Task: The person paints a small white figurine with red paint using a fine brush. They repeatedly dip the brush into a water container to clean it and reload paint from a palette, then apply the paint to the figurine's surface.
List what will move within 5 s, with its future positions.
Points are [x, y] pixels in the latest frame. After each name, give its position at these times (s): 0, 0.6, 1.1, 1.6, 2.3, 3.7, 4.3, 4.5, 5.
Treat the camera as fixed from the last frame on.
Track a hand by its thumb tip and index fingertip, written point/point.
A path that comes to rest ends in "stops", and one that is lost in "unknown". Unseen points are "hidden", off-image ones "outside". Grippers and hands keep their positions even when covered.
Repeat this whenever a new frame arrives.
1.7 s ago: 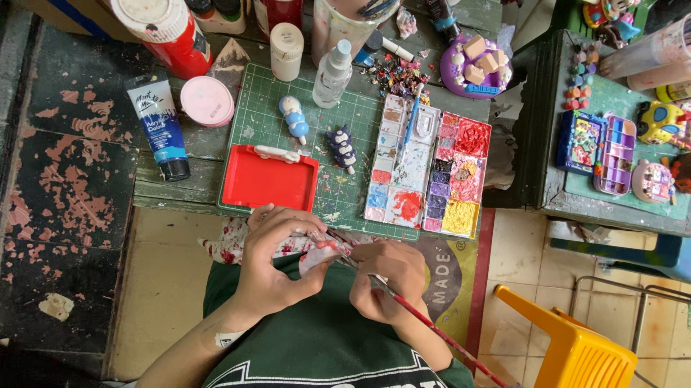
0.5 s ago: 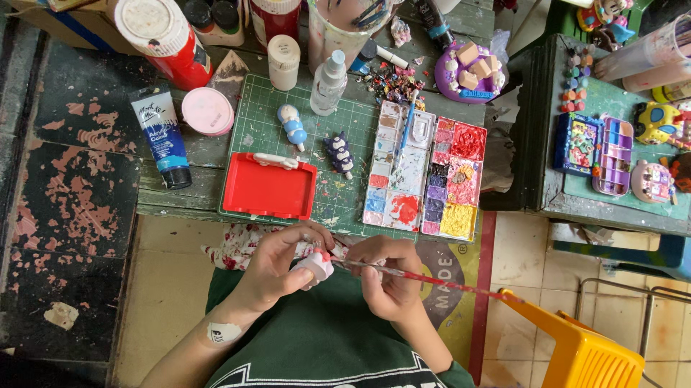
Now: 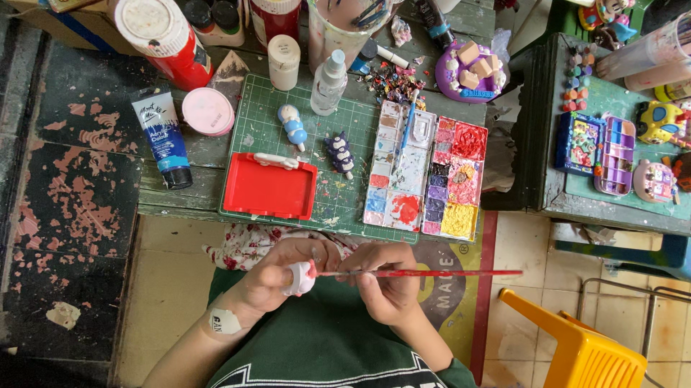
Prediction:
white and red figurine: [300, 277] [302, 277] [306, 273] [309, 264] [310, 252] [340, 248] [333, 246] [330, 236] [302, 208]
red fine paintbrush: [419, 274] [423, 282] [432, 279] [428, 247] [445, 263] [397, 250] [395, 251] [397, 257] [439, 244]
left hand: [294, 276]/[311, 277] [290, 279]/[316, 276] [302, 278]/[318, 266] [317, 269]/[310, 249] [319, 248]/[304, 239] [306, 273]/[314, 266] [305, 265]/[313, 270] [298, 254]/[313, 261] [282, 230]/[288, 256]
right hand: [363, 272]/[373, 264] [360, 278]/[368, 270] [370, 269]/[380, 263] [374, 248]/[381, 240] [388, 238]/[391, 231] [360, 250]/[376, 234] [352, 248]/[370, 233] [349, 241]/[366, 217] [416, 209]/[387, 209]

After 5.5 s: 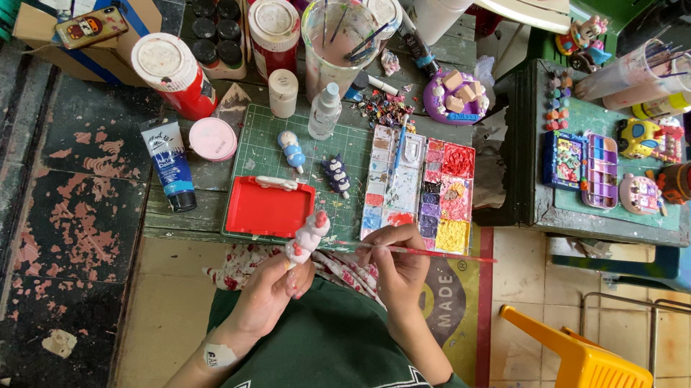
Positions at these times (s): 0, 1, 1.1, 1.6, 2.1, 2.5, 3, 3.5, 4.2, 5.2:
white and red figurine: [308, 237] [318, 248] [319, 247] [316, 247] [315, 243] [317, 240] [316, 238] [312, 231] [317, 235] [317, 235]
red fine paintbrush: [412, 251] [438, 288] [436, 286] [434, 294] [427, 287] [427, 293] [445, 287] [435, 266] [424, 281] [432, 283]
left hand: [286, 261]/[284, 286] [302, 271]/[307, 272] [303, 270]/[308, 272] [301, 270]/[303, 274] [300, 266]/[305, 267] [301, 263]/[303, 263] [301, 262]/[304, 264] [292, 257]/[307, 254] [304, 260]/[306, 258] [304, 259]/[305, 256]
right hand: [376, 244]/[382, 241] [388, 254]/[391, 255] [386, 253]/[388, 253] [379, 253]/[380, 256] [377, 250]/[378, 251] [380, 252]/[378, 254] [400, 246]/[394, 247] [395, 242]/[397, 239] [392, 253]/[386, 248] [400, 254]/[390, 250]

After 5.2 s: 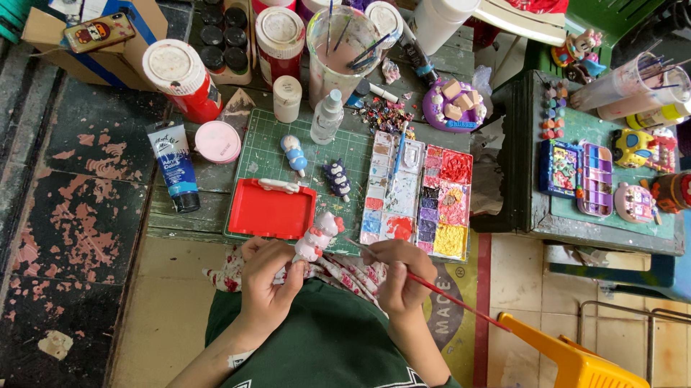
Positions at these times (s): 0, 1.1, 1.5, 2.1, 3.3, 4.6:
white and red figurine: [317, 237] [257, 220] [244, 219] [287, 235] [304, 247] [262, 232]
red fine paintbrush: [430, 286] [486, 268] [431, 262] [446, 262] [422, 299] [485, 261]
left hand: [304, 260]/[305, 258] [244, 247]/[254, 249] [232, 246]/[244, 244] [272, 261]/[280, 258] [283, 265]/[291, 284] [252, 249]/[257, 243]
right hand: [399, 257]/[389, 253] [472, 242]/[465, 237] [390, 245]/[386, 246] [409, 242]/[414, 240] [374, 269]/[373, 266] [465, 236]/[465, 230]

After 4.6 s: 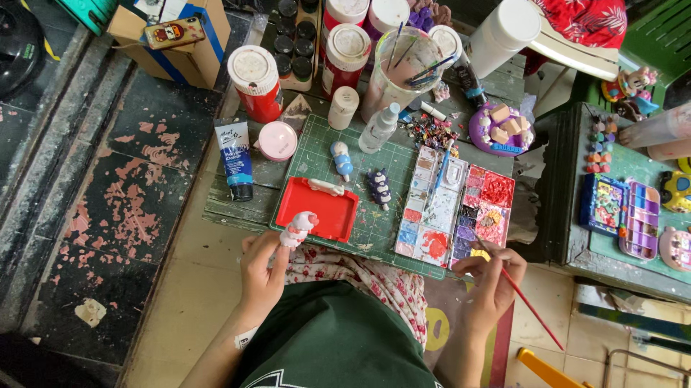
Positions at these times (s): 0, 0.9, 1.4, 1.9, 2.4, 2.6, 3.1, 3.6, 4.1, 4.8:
white and red figurine: [298, 230] [282, 218] [274, 219] [273, 219] [273, 220] [273, 219] [246, 210] [243, 210] [245, 206] [228, 224]
red fine paintbrush: [516, 288] [513, 219] [452, 25] [430, 34] [420, 60] [419, 41] [452, 49] [481, 84] [483, 91] [373, 284]
left hand: [287, 244]/[292, 239] [275, 233]/[284, 231] [268, 235]/[280, 229] [268, 238]/[279, 230] [266, 238]/[278, 231] [267, 236]/[278, 231] [243, 228]/[255, 222] [241, 229]/[254, 224] [243, 225]/[255, 218] [233, 244]/[251, 243]
right hand: [498, 259]/[497, 254] [474, 192]/[480, 199] [428, 35]/[442, 32] [418, 56]/[428, 52] [410, 67]/[417, 62] [407, 54]/[422, 48] [440, 44]/[456, 47] [500, 74]/[499, 73] [500, 93]/[503, 92] [385, 282]/[388, 281]

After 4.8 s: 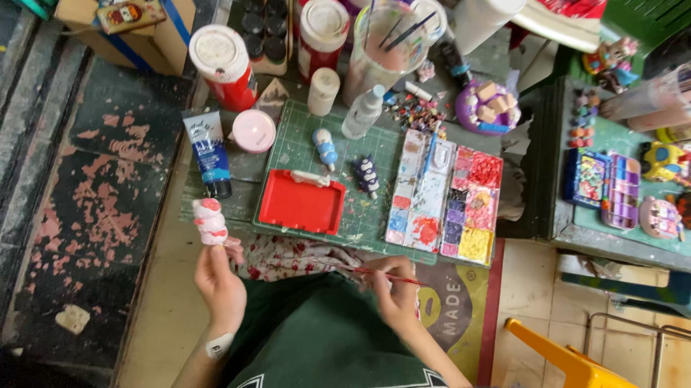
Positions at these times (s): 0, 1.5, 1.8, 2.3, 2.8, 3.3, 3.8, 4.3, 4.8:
white and red figurine: [209, 222] [233, 206] [232, 203] [276, 207] [305, 223] [298, 221] [306, 224] [316, 223] [338, 220]
red fine paintbrush: [365, 272] [369, 275] [363, 280] [458, 242] [446, 235] [440, 244] [440, 246] [473, 271] [427, 305]
left hand: [217, 242]/[236, 240] [234, 228]/[247, 221] [233, 225]/[247, 217] [270, 226]/[283, 224] [296, 242]/[305, 238] [290, 239]/[299, 238] [297, 245]/[307, 244] [308, 247]/[319, 244] [338, 250]/[348, 252]
right hand: [377, 269]/[380, 268] [353, 275]/[353, 268] [350, 281]/[352, 274] [459, 232]/[461, 231] [448, 237]/[446, 234] [417, 233]/[419, 233] [418, 234]/[422, 232] [447, 247]/[457, 248] [377, 276]/[385, 271]

